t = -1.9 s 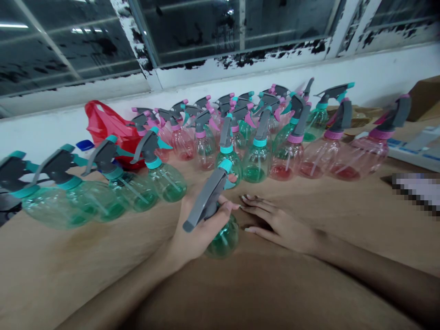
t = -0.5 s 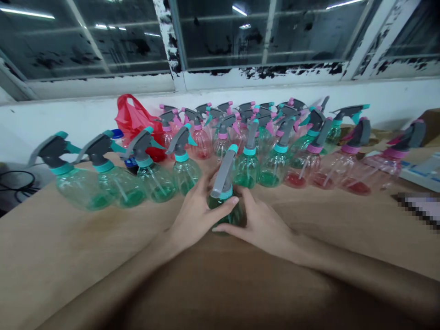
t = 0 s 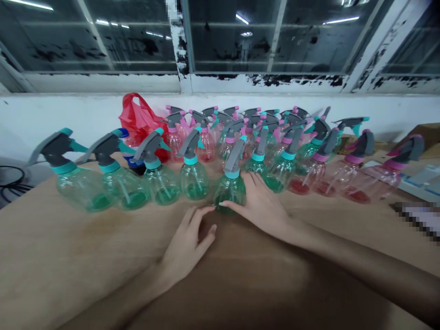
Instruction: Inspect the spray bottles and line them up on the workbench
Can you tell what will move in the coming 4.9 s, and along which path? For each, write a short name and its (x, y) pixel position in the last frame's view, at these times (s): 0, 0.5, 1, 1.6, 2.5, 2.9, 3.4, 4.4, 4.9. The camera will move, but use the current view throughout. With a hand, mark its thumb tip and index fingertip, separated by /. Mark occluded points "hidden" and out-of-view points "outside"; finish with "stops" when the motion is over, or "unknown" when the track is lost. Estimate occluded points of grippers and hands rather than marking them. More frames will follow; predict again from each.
green spray bottle with grey trigger: (231, 183) (225, 171) (225, 166) stops
green spray bottle with grey trigger: (256, 161) (256, 161) (256, 161) (255, 166) (263, 191) (269, 223) (262, 231) stops
left hand: (212, 225)/(215, 210) (224, 241)/(224, 221) (224, 242)/(224, 221) (224, 240)/(223, 219) (265, 201)/(250, 175) (296, 212)/(282, 184) (277, 219)/(281, 190) (276, 219)/(282, 188) (275, 217)/(286, 193)
right hand: (224, 201)/(235, 177) (220, 187)/(232, 154) (231, 186)/(239, 161) (251, 172)/(265, 152) (260, 204)/(269, 194) (252, 260)/(267, 219) (278, 263)/(267, 223) (272, 226)/(263, 205) (272, 228)/(263, 205)

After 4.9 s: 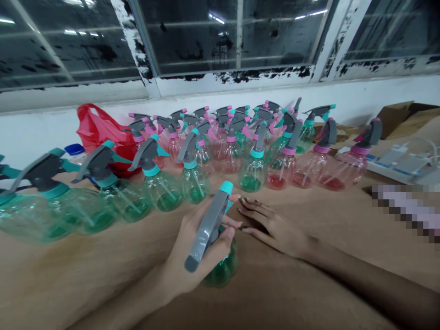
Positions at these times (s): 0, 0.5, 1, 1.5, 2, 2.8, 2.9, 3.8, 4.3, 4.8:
left hand: (230, 230)/(242, 200) (230, 231)/(238, 201) (232, 231)/(237, 201) (231, 225)/(238, 215) (231, 225)/(235, 202) (233, 225)/(235, 202) (232, 225)/(236, 201) (232, 225)/(236, 199) (231, 220)/(236, 204) (230, 223)/(235, 199)

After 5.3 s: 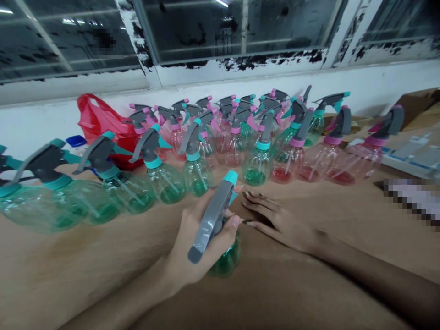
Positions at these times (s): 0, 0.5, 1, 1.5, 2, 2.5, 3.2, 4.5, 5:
left hand: (234, 217)/(239, 192) (234, 216)/(239, 190) (231, 214)/(237, 212) (235, 217)/(240, 194) stops

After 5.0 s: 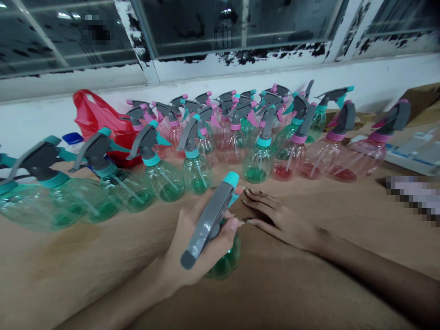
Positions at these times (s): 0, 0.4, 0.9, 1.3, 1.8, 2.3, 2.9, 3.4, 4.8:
green spray bottle with grey trigger: (217, 237) (217, 238) (217, 238) (217, 238) (218, 236) (217, 236) (221, 230) (239, 184) (229, 156)
left hand: (234, 217)/(239, 193) (233, 217)/(239, 192) (234, 218)/(239, 192) (233, 216)/(239, 194) (237, 215)/(239, 190) (234, 216)/(238, 189) (235, 211)/(241, 188) (258, 163)/(250, 167) (236, 207)/(242, 196)

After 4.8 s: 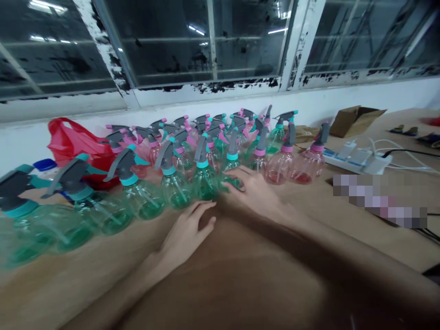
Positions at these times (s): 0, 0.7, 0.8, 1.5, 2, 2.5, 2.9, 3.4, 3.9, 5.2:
green spray bottle with grey trigger: (232, 166) (231, 166) (233, 168) (227, 220) (187, 246) stops
left hand: (212, 217)/(218, 207) (226, 189)/(228, 185) (228, 186)/(229, 182) (243, 208)/(227, 175) (199, 224)/(203, 199) (198, 232)/(204, 202) (196, 234)/(208, 201) (197, 231)/(208, 203) (198, 228)/(208, 212) (198, 226)/(206, 233)
right hand: (228, 182)/(224, 175) (227, 170)/(234, 159) (229, 173)/(236, 161) (219, 248)/(222, 210) (196, 307)/(194, 226) (226, 243)/(219, 217) (228, 240)/(219, 217) stops

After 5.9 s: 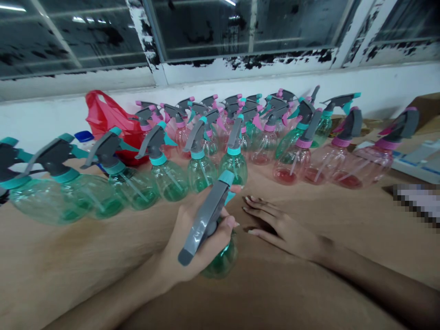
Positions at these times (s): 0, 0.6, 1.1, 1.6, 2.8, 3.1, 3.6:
left hand: (231, 217)/(238, 225) (231, 218)/(238, 227) (231, 220)/(239, 235) (232, 217)/(241, 232) (230, 217)/(238, 230) (230, 216)/(239, 219) (229, 219)/(240, 231)

